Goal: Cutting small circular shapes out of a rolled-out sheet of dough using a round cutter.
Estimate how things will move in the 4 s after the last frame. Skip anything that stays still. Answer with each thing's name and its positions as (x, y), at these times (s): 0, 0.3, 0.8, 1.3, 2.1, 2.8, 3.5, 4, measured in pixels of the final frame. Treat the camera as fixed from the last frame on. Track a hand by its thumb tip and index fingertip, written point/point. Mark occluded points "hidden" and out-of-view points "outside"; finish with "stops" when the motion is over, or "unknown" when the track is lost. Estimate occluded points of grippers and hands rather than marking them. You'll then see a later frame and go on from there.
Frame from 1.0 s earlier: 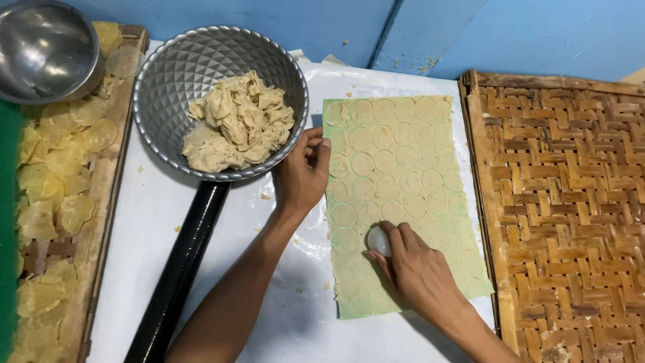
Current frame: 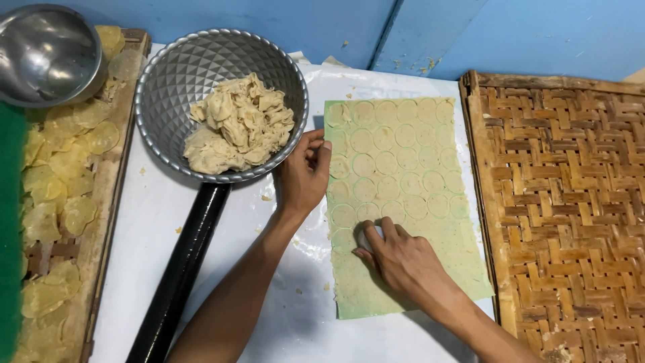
small white round cutter: (367, 235) (378, 235) (398, 239) (395, 234) (432, 235) (421, 235) (434, 240) (446, 234)
right hand: (357, 249)/(367, 229) (370, 245)/(377, 226) (387, 251)/(396, 227) (381, 245)/(395, 230) (425, 244)/(433, 221) (407, 244)/(416, 228) (429, 246)/(437, 230) (437, 243)/(447, 222)

